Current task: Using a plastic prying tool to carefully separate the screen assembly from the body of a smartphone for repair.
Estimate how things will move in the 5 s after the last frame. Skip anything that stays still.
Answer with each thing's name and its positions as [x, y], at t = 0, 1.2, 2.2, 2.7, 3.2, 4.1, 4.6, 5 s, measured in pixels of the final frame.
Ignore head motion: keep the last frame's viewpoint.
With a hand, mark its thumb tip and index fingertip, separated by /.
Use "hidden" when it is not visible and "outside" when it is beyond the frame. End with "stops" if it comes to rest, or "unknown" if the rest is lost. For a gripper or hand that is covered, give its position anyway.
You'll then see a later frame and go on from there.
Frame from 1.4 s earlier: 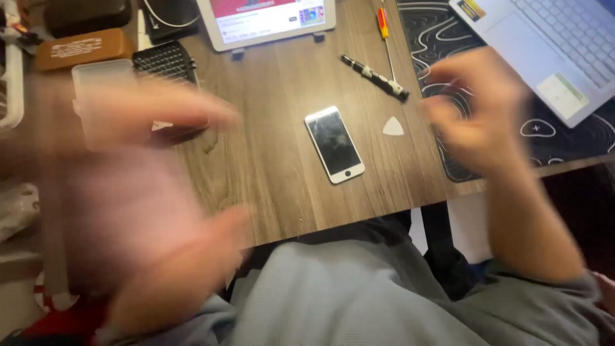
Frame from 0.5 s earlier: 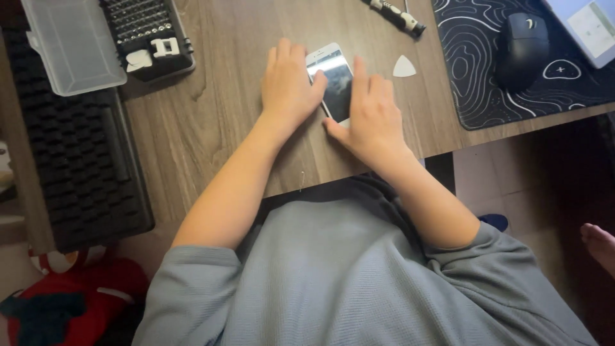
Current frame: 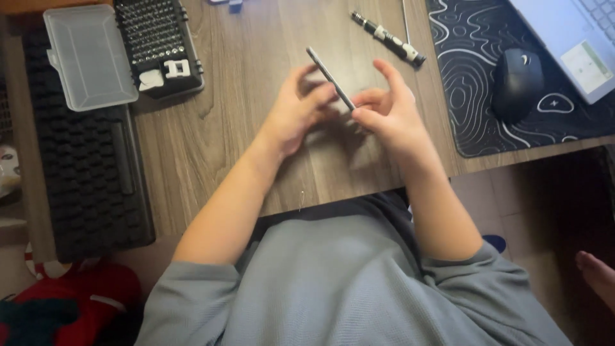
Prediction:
white smartphone: [332, 80] [286, 90] [272, 123] [274, 124] [272, 123] [269, 123] [272, 120] [255, 104]
black computer mouse: [517, 85] [517, 85] [506, 79] [514, 91] [519, 92] [518, 92] [518, 91] [493, 96]
left hand: [330, 88]/[320, 65] [276, 109]/[290, 87] [279, 115]/[292, 96] [278, 116]/[290, 96] [275, 116]/[288, 94] [274, 115]/[287, 94] [275, 115]/[288, 93] [270, 109]/[274, 70]
right hand: [355, 112]/[375, 63] [550, 22]/[563, 11] [492, 96]/[516, 63] [494, 101]/[522, 77] [499, 99]/[527, 78] [498, 100]/[533, 79] [498, 99]/[538, 72] [425, 90]/[447, 70]

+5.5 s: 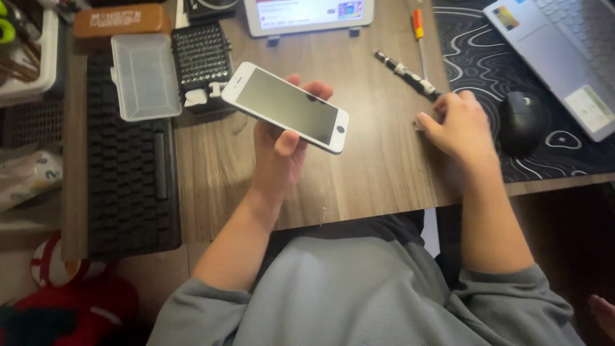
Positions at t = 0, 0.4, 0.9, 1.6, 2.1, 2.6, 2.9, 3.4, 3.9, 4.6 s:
white smartphone: [285, 107] [270, 127] [269, 123] [268, 125] [279, 140] [280, 140] [281, 142] [289, 141] [287, 136] [253, 69]
metal SIM ejector pin: [323, 215] [323, 215] [323, 215] [338, 193] [352, 171] [340, 166] [339, 161] [333, 152] [335, 143] [302, 102]
left hand: [293, 132]/[295, 77] [278, 141]/[279, 109] [276, 136]/[277, 106] [278, 137]/[274, 108] [305, 160]/[276, 114] [310, 162]/[276, 110] [312, 161]/[275, 111] [320, 158]/[282, 113] [318, 148]/[282, 114] [275, 73]/[264, 57]
right hand: [419, 118]/[438, 112] [422, 129]/[433, 124] [416, 119]/[425, 109] [334, 218]/[327, 214] [349, 161]/[357, 155] [344, 154]/[344, 152] [344, 160]/[345, 154] [333, 156]/[341, 153] [340, 156]/[344, 150] [279, 86]/[276, 79]

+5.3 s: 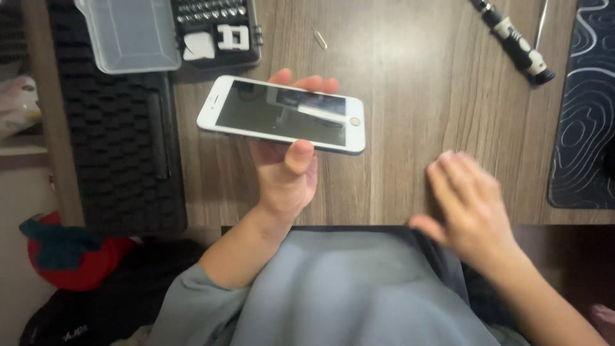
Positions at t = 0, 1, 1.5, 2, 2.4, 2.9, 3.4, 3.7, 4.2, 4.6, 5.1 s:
white smartphone: [282, 114] [344, 35] [342, 59] [346, 56] [341, 56] [337, 56] [339, 55] [341, 57] [347, 59] [344, 66] [344, 54]
white triangular prying pick: hidden [444, 63] [435, 107] [421, 101] [404, 93] [401, 86] [412, 104] [414, 113] [413, 116] [414, 119] [426, 104]
left hand: [304, 142]/[286, 78] [383, 56]/[340, 10] [388, 97]/[341, 19] [391, 88]/[342, 27] [382, 72]/[340, 37] [378, 68]/[332, 40] [367, 63]/[348, 29] [357, 68]/[363, 29] [362, 71]/[370, 32] [361, 70]/[362, 47] [383, 80]/[341, 27]
right hand: [408, 224]/[433, 169] [430, 70]/[422, 65] [434, 103]/[433, 112] [427, 97]/[431, 105] [413, 89]/[412, 104] [409, 87]/[408, 100] [424, 100]/[417, 112] [422, 106]/[418, 114] [420, 107]/[416, 113] [419, 106]/[417, 114] [432, 97]/[429, 105]

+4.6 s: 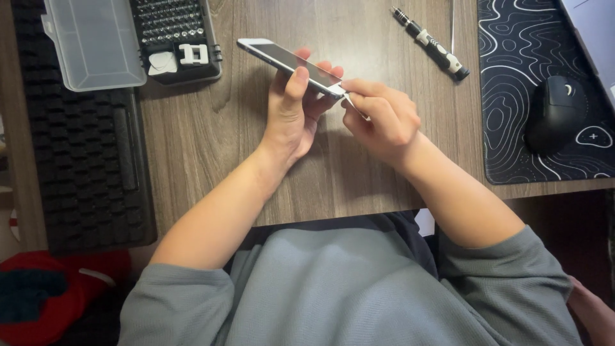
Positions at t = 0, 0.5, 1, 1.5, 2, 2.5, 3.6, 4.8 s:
white smartphone: [291, 67] [288, 55] [290, 60] [295, 64] [287, 64] [290, 66] [282, 78] [283, 75]
white triangular prying pick: [356, 108] [362, 94] [351, 98] [344, 94] [352, 95] [360, 94] [343, 97] [338, 97]
left hand: [303, 67]/[307, 54] [321, 73]/[283, 35] [320, 82]/[288, 40] [332, 84]/[296, 50] [317, 74]/[282, 43] [338, 85]/[282, 37] [323, 77]/[275, 63] [323, 77]/[277, 61]
right hand: [355, 95]/[354, 101] [364, 86]/[361, 90] [358, 90]/[354, 96] [355, 87]/[350, 97] [368, 89]/[362, 97] [362, 92]/[358, 97] [348, 91]/[346, 95] [349, 92]/[344, 92]

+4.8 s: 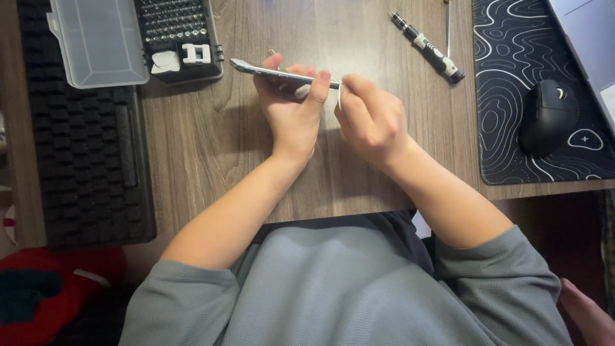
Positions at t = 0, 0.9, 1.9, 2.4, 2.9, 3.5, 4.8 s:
white smartphone: [285, 75] [284, 60] [288, 76] [294, 67] [292, 71] [286, 77] [279, 71]
white triangular prying pick: [339, 96] [358, 94] [349, 101] [357, 107] [349, 101] [346, 97] [342, 94]
left hand: [324, 76]/[280, 61] [321, 74]/[272, 32] [311, 72]/[295, 60] [290, 68]/[308, 45] [296, 73]/[303, 52] [296, 76]/[293, 57] [330, 84]/[273, 51]
right hand: [350, 91]/[345, 91] [358, 85]/[355, 92] [350, 93]/[350, 95] [365, 95]/[352, 98] [357, 94]/[350, 91] [350, 91]/[346, 87] [356, 91]/[347, 88]

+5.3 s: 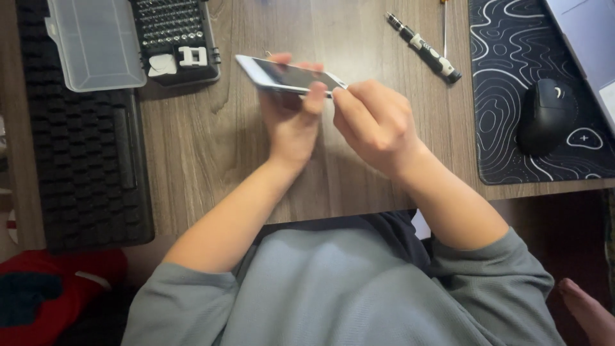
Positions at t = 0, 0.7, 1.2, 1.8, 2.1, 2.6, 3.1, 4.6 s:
white smartphone: [290, 76] [276, 73] [288, 77] [283, 85] [281, 81] [281, 71] [292, 64] [271, 71]
white triangular prying pick: hidden hidden [320, 121] [314, 112] [321, 106] [337, 98] [345, 108] [335, 91]
left hand: [320, 86]/[288, 61] [243, 60]/[291, 55] [256, 66]/[305, 61] [259, 79]/[291, 73] [276, 75]/[302, 76] [282, 77]/[293, 56] [281, 76]/[308, 53] [307, 76]/[283, 58]
right hand: [345, 94]/[340, 94] [335, 107]/[328, 103] [328, 111]/[321, 111] [327, 111]/[323, 106] [333, 103]/[325, 98] [346, 90]/[340, 86] [350, 99]/[343, 99] [339, 87]/[332, 80]

